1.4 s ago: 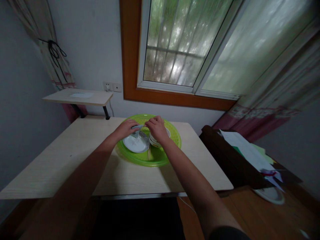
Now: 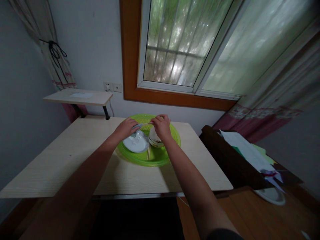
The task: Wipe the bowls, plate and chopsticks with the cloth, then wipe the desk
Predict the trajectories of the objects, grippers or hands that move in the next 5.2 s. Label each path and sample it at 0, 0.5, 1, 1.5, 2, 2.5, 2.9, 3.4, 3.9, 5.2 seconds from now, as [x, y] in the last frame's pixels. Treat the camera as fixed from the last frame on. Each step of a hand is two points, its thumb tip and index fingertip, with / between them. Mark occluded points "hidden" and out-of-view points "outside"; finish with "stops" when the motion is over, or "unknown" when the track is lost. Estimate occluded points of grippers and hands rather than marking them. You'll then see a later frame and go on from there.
pair of wooden chopsticks: [145, 124] [146, 123] [144, 125] [146, 123] [144, 125] [147, 122] [143, 125] [149, 121] [145, 123] [152, 120]
right hand: [151, 123]/[151, 122] [153, 120]/[153, 121] [146, 125]/[145, 125] [156, 120]/[154, 121] [147, 125]/[145, 125] [157, 120]/[155, 122] [147, 126]/[143, 126] [162, 118]/[160, 118] [151, 123]/[149, 123] [166, 115]/[166, 115]

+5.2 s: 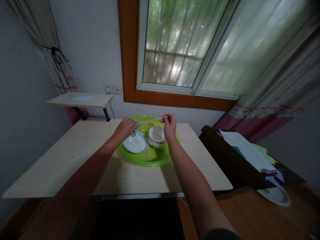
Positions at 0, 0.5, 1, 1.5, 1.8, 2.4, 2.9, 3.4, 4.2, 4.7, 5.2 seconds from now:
grey-blue cloth: [135, 128] [136, 128] [137, 126] [138, 126] [137, 127] [140, 131] [140, 131] [147, 131] [152, 129] [142, 132] [153, 128]
pair of wooden chopsticks: [151, 121] [144, 123] [147, 120] [148, 121] [146, 122] [139, 125] [138, 125] [141, 125] [142, 125] [139, 126] [142, 124]
left hand: [137, 128]/[138, 125] [138, 128]/[138, 125] [135, 124]/[137, 118] [136, 125]/[137, 122] [134, 125]/[136, 124] [137, 128]/[139, 125] [136, 127]/[136, 128] [132, 124]/[133, 125] [132, 125]/[132, 127] [135, 127]/[136, 128] [131, 124]/[132, 125]
right hand: [164, 116]/[164, 116] [151, 122]/[151, 122] [158, 117]/[159, 118] [160, 117]/[161, 117] [159, 118]/[158, 118] [142, 129]/[141, 126] [144, 130]/[143, 127] [149, 129]/[149, 125] [154, 127]/[154, 124] [147, 130]/[145, 127] [157, 127]/[156, 123]

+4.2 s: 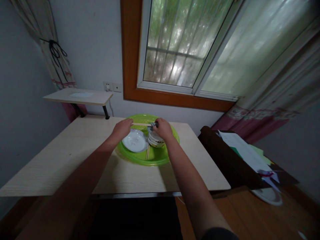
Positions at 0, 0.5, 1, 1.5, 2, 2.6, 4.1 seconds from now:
grey-blue cloth: [153, 128] [142, 130] [153, 127] [140, 131] [159, 124] [141, 130] [144, 134]
right hand: [154, 126]/[154, 123] [147, 129]/[145, 125] [157, 126]/[156, 122] [146, 132]/[144, 127] [164, 123]/[163, 120] [146, 129]/[146, 127] [146, 127]/[145, 125]

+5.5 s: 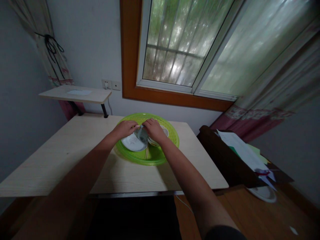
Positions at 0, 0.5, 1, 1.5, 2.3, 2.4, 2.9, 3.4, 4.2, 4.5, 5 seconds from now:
grey-blue cloth: [142, 133] [147, 132] [144, 134] [147, 133] [150, 130] [147, 132] [150, 131] [145, 134] stops
left hand: [139, 127]/[137, 129] [133, 122]/[131, 125] [137, 128]/[133, 132] [134, 125]/[132, 129] [133, 123]/[131, 127] stops
right hand: [144, 128]/[142, 126] [155, 124]/[154, 123] [145, 127]/[143, 125] [153, 125]/[153, 124] [156, 121]/[155, 120] [152, 123]/[151, 122] [157, 122]/[155, 120] [148, 126]/[145, 123] [149, 125]/[147, 120] [147, 125]/[143, 120] [149, 124]/[149, 123]

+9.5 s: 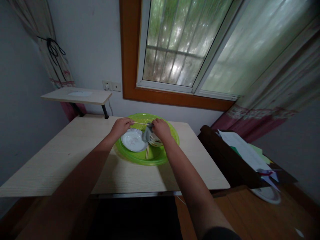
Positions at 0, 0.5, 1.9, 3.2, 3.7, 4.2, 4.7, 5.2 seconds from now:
right hand: [153, 127]/[153, 126] [148, 128]/[146, 126] [158, 125]/[157, 125] [146, 128]/[144, 126] [157, 126]/[156, 126] [148, 127]/[146, 126] [158, 126]/[157, 126] [154, 126]/[154, 127]

